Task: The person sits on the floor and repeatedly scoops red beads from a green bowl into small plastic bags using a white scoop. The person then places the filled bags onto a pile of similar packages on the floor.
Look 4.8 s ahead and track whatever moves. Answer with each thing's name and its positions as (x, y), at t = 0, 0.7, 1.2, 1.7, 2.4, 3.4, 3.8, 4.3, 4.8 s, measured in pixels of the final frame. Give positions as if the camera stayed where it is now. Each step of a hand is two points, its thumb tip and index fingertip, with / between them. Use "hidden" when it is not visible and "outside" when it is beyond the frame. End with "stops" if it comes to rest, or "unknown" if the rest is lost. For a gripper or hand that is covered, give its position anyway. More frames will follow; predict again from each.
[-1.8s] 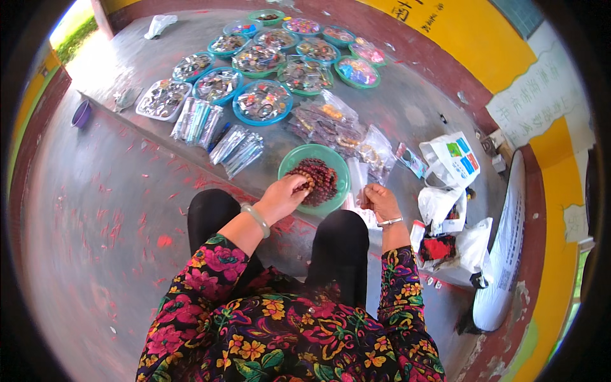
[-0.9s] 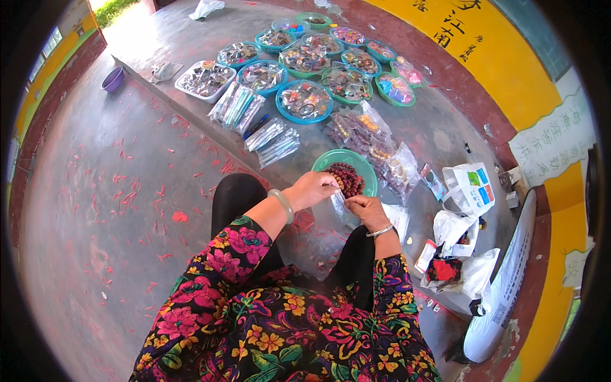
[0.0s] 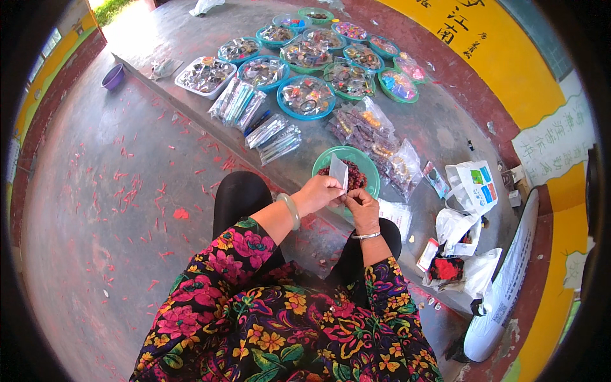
small clear zip bag: (338, 178) (334, 186) (331, 202) (323, 192) (313, 175) (331, 186) (333, 186) (338, 168) (348, 154)
left hand: (343, 190)/(343, 194) (333, 192)/(330, 185) (316, 194)/(324, 188) (312, 178)/(306, 180) (301, 163)/(296, 166) (320, 172)/(316, 175) (323, 173)/(320, 175) (313, 145)/(319, 149) (329, 160)/(332, 163)
right hand: (343, 197)/(346, 197) (339, 202)/(344, 202) (341, 205)/(346, 204) (354, 181)/(355, 181) (328, 182)/(328, 182) (350, 184)/(346, 172) (349, 178)/(346, 170) (342, 194)/(339, 175) (357, 174)/(352, 167)

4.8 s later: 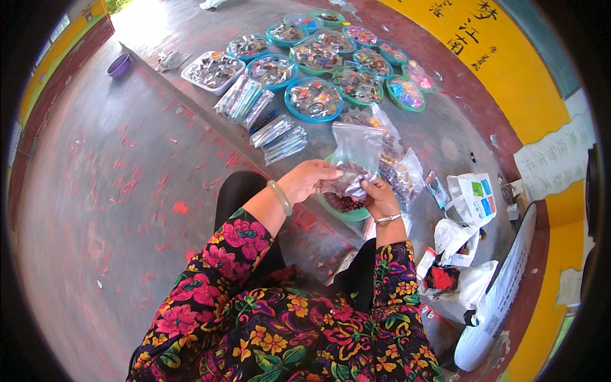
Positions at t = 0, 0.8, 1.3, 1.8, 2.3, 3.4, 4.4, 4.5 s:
small clear zip bag: (354, 160) (411, 176) (407, 169) stops
dark red bead bracelet: (349, 180) (406, 186) (402, 171) stops
small clear zip bag: hidden hidden hidden hidden (387, 225) (344, 206) (340, 188) (340, 188)
left hand: (336, 166)/(338, 169) (340, 180)/(340, 183) (343, 184)/(342, 187) (328, 159)/(329, 168) (330, 167)/(330, 176) (343, 176)/(347, 166) (345, 187)/(342, 190) (347, 187)/(345, 190)
right hand: (363, 182)/(358, 174) (418, 187)/(417, 187) (404, 192)/(401, 194) (403, 192)/(399, 193) (373, 230)/(380, 231) (377, 194)/(364, 194) (350, 192)/(352, 193) (348, 193)/(351, 194)

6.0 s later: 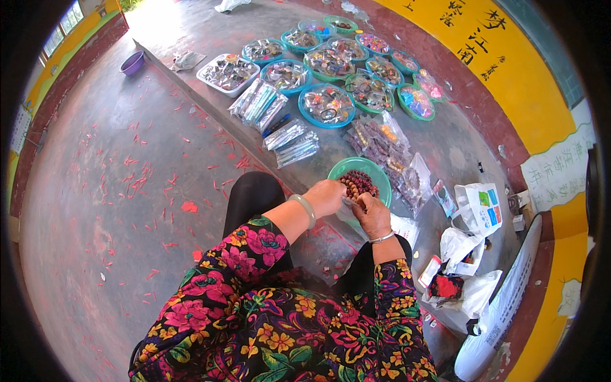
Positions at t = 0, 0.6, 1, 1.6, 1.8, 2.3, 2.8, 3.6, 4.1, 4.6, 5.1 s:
small clear zip bag: (348, 209) (345, 200) (331, 175) (335, 179) (337, 181) (342, 190) (342, 193) (321, 169) (322, 170) (343, 185) (349, 184)
light brown bead bracelet: (350, 187) (350, 187) (350, 187) (347, 189) (359, 179) (361, 179) (353, 191) (342, 193) (347, 192) (350, 185) (350, 185)
left hand: (338, 197)/(339, 197) (332, 191)/(331, 192) (315, 168)/(315, 169) (322, 172)/(321, 173) (323, 173)/(321, 175) (328, 179)/(326, 182) (334, 185)/(332, 186) (341, 188)/(338, 191) (345, 187)/(341, 189) (345, 173)/(346, 177) (341, 175)/(341, 182)
right hand: (355, 204)/(361, 203) (356, 198)/(357, 197) (358, 194)/(360, 192) (348, 193)/(349, 192) (362, 182)/(366, 178) (378, 185)/(378, 178) (365, 197)/(361, 188) (347, 197)/(348, 190) (345, 195)/(349, 190) (363, 192)/(363, 189) (367, 190)/(367, 189)

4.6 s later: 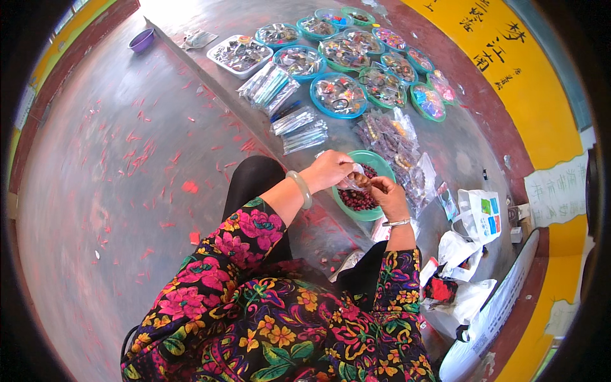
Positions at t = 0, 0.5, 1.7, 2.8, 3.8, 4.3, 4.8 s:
small clear zip bag: (351, 178) (357, 178) (372, 167) (421, 179) stops
light brown bead bracelet: (360, 179) (359, 179) (367, 179) (417, 188) (418, 177) stops
left hand: (354, 165)/(355, 170) (350, 167)/(349, 174) (359, 165)/(363, 177) (350, 169)/(354, 169) (353, 175)/(355, 178) stops
right hand: (371, 187)/(370, 184) (375, 185)/(374, 184) (378, 177)/(374, 167) (427, 191)/(425, 186) (393, 247)/(390, 247) (378, 233)/(381, 236) (376, 231)/(382, 235)

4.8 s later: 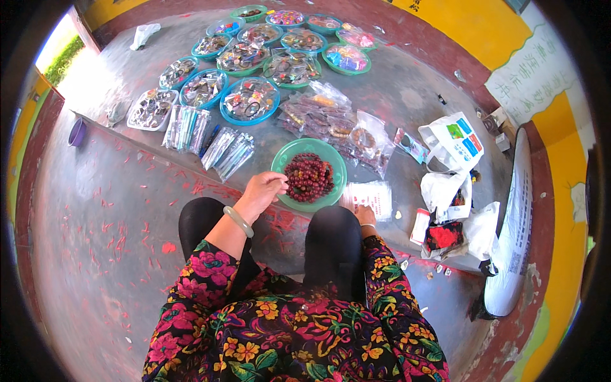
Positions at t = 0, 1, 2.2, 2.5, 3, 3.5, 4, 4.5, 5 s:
small clear zip bag: (368, 200) (383, 187) (295, 195) (294, 185) (297, 176) stops
left hand: (281, 180)/(286, 179) (283, 177)/(287, 177) (288, 192)/(290, 189) (278, 172)/(272, 165) (296, 184)/(297, 187) (293, 187)/(296, 190) stops
right hand: (348, 210)/(357, 210) (391, 198)/(388, 198) (308, 200)/(305, 196) (310, 188)/(310, 187) (300, 188)/(302, 187) (300, 189)/(300, 190) stops

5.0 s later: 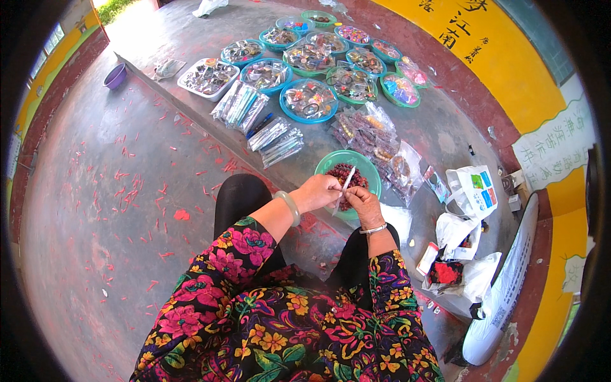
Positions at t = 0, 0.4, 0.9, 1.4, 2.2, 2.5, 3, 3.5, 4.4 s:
small clear zip bag: (347, 183) (346, 184) (347, 183) (347, 184) (351, 187) (351, 187) (348, 185) (339, 191) (338, 199)
left hand: (340, 191)/(338, 195) (340, 192)/(337, 194) (341, 197)/(340, 196) (339, 197)/(339, 196) (339, 204)/(338, 198) (338, 203)/(337, 198) (338, 197)/(336, 198) (338, 194)/(332, 189) (326, 194)/(320, 193)

